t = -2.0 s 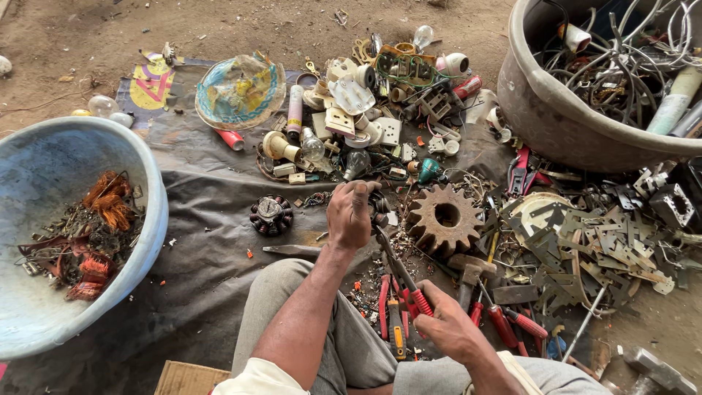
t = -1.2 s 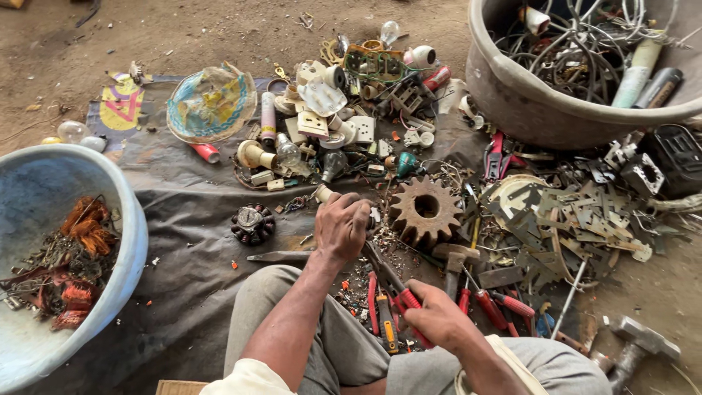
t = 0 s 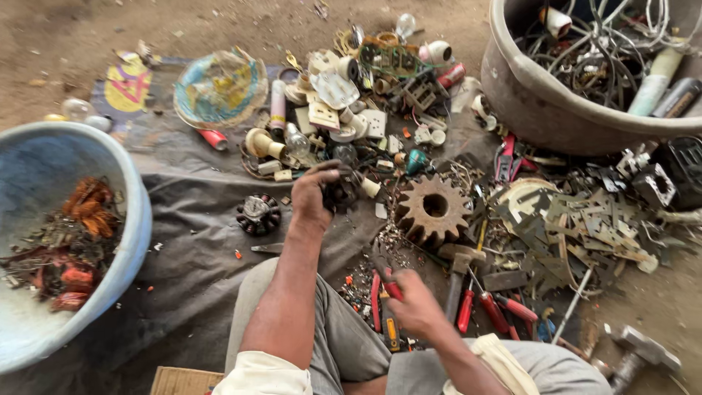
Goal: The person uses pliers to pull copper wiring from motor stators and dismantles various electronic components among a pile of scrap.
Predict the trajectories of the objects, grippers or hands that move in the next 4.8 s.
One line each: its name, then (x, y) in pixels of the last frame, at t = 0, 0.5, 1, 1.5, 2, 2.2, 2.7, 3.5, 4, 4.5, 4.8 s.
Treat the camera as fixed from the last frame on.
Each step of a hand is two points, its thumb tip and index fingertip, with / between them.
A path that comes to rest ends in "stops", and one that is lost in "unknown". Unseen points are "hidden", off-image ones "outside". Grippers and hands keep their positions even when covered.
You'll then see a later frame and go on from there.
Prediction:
dark motor stator with copper windings: (340, 189) (353, 197) (361, 211) (360, 208) (373, 217) (372, 217) (385, 224) (396, 227) (396, 228) (403, 231) (397, 228)
long pliers with ribbed red handles: (387, 280) (372, 299) stops
small green-handled screwdriver: hidden hidden (435, 259) (421, 254) (410, 256) (411, 256) (411, 261) (414, 254) (409, 263) (414, 265) (410, 259)
left hand: (334, 176)/(337, 163) (347, 181)/(348, 171) (353, 192)/(362, 178) (356, 190)/(364, 176) (370, 194)/(380, 185) (369, 196)/(379, 186) (384, 200)/(393, 197) (388, 203)/(395, 201) (400, 212)/(400, 207) (406, 215)/(404, 206) (395, 207)/(397, 204)
right hand: (390, 300)/(393, 293) (425, 262)/(430, 263) (435, 263)/(438, 262) (421, 268)/(419, 255) (403, 257)/(403, 245) (406, 258)/(407, 246) (404, 264)/(406, 248) (406, 261)/(400, 251) (402, 268)/(401, 264) (407, 268)/(404, 269) (405, 265)/(407, 259)

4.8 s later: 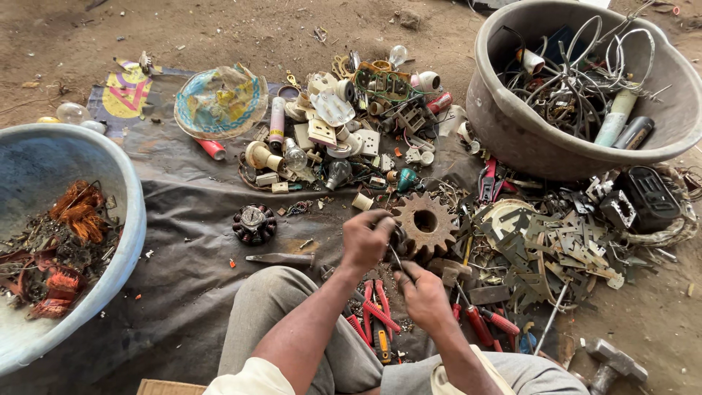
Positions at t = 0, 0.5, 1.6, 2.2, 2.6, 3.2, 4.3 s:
dark motor stator with copper windings: (391, 236) (350, 208) (345, 201) (357, 206) (357, 206) (364, 220) (357, 211)
long pliers with ribbed red handles: (363, 306) (363, 306) (388, 270) (385, 276) stops
left hand: (388, 217)/(390, 214) (346, 191)/(350, 188) (350, 189)/(351, 182) (368, 206)/(371, 200) stops
right hand: (397, 272)/(398, 267) (403, 283)/(394, 279) (389, 308)/(383, 293) (396, 309)/(386, 294) (391, 313)/(384, 298) (381, 308)/(376, 297) (389, 316)/(383, 303)

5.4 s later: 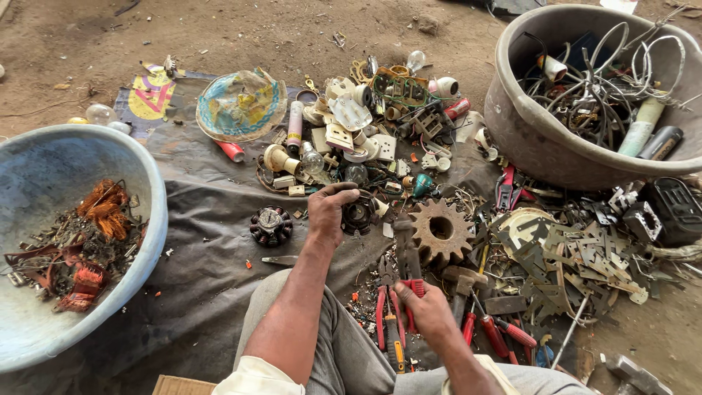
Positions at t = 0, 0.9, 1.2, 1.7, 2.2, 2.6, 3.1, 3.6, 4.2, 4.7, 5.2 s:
dark motor stator with copper windings: (356, 213) (394, 246) (397, 250) (395, 246) (395, 245) (398, 246) (402, 258) (387, 247) (388, 253) (389, 246) (397, 257)
long pliers with ribbed red handles: (412, 275) (376, 310) stops
left hand: (355, 192)/(354, 184) (397, 224)/(397, 219) (404, 232)/(406, 224) (395, 222)/(395, 218) (393, 223)/(394, 217) (395, 225)/(399, 218) (403, 241)/(409, 235) (393, 231)/(396, 225) (391, 215)/(398, 225) (384, 204)/(392, 215) (385, 206)/(395, 216)
right hand: (396, 288)/(396, 301) (399, 262)/(396, 258) (403, 266)/(396, 260) (411, 263)/(409, 254) (411, 264)/(407, 255) (422, 263)/(418, 257) (447, 255)/(439, 255) (503, 246)/(495, 240) (458, 247)/(455, 245) (628, 300)/(636, 296) (512, 319)/(517, 304)

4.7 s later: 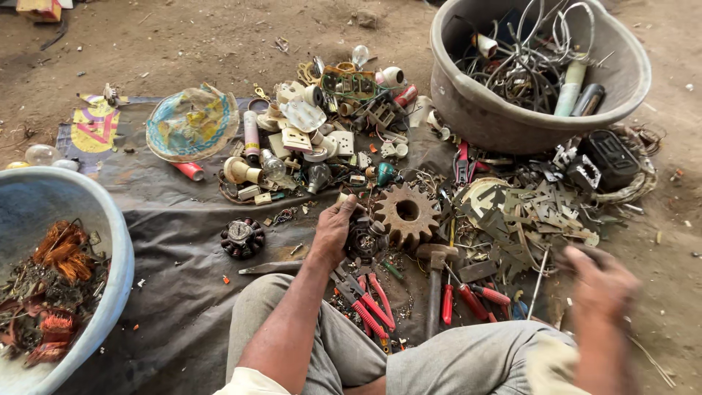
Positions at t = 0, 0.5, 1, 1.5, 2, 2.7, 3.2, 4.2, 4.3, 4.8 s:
dark motor stator with copper windings: (362, 237) (370, 246) (387, 246) (384, 247) (379, 251) (388, 253) (389, 257) (366, 229) (365, 227) (355, 219)
left hand: (352, 198)/(361, 208) (352, 200)/(364, 208) (380, 216)/(383, 224) (372, 217)/(368, 227) (364, 218)/(380, 228) (384, 232)/(397, 231) (382, 231)/(402, 233) (340, 201)/(370, 200) (332, 199)/(367, 197) (311, 196)/(361, 186)
right hand: (576, 252)/(582, 248) (482, 287)/(485, 273) (391, 268)/(394, 249) (389, 262)/(390, 242) (397, 265)/(390, 259) (394, 263)/(386, 263) (398, 265)/(394, 260) (359, 319)/(367, 293) (356, 313)/(366, 291) (360, 314)/(364, 308)

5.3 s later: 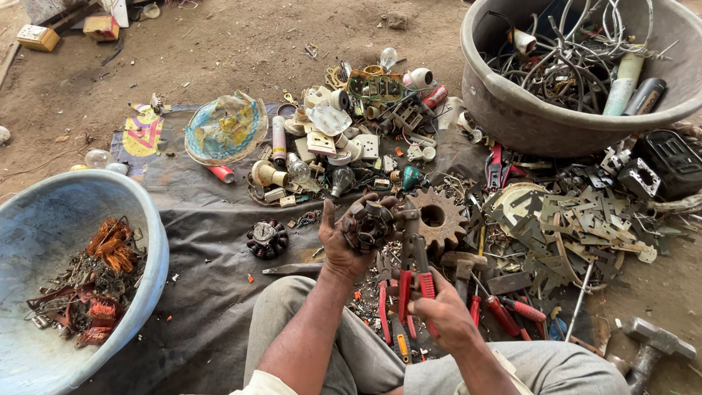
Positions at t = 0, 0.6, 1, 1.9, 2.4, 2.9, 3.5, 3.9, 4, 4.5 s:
dark motor stator with copper windings: (369, 225) (361, 219) (355, 213) (350, 208) (363, 219) (354, 217) (368, 233) (367, 237) stops
long pliers with ribbed red handles: (417, 271) (416, 277) (410, 282) (398, 286) (397, 279) (380, 311) (374, 317) stops
left hand: (322, 198)/(376, 191) (317, 194)/(367, 186) (318, 189)/(363, 179) (323, 196)/(345, 184) (347, 194)/(356, 203) (328, 197)/(349, 204) (356, 206)/(361, 225) (369, 210)/(363, 226) (371, 210)/(363, 226) (380, 213)/(367, 226)
right hand: (413, 305)/(410, 278) (419, 318)/(411, 297) (417, 322)/(409, 307) (403, 327)/(391, 301) (405, 315)/(391, 290) (388, 326)/(389, 296) (411, 288)/(415, 277) (420, 279)/(418, 276) (408, 278)/(412, 272) (404, 280)/(408, 266)

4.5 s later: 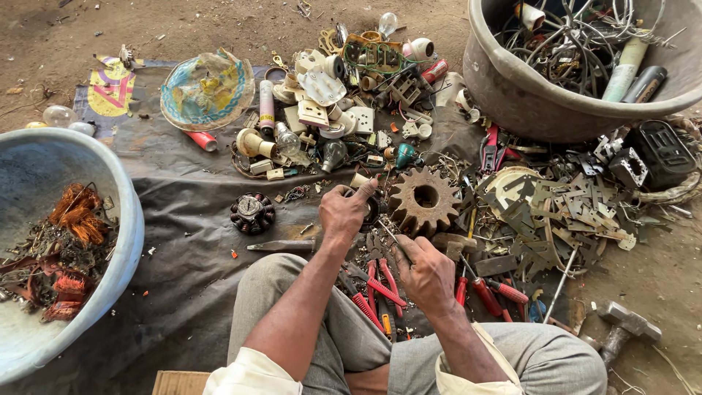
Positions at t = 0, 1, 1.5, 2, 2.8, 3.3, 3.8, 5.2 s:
left hand: (376, 183)/(361, 197) (374, 187)/(364, 200) (381, 192)/(357, 199) (366, 186)/(364, 204) (377, 188)/(364, 207) (382, 191)/(365, 209) (384, 192)/(369, 205) (387, 190)/(379, 200)

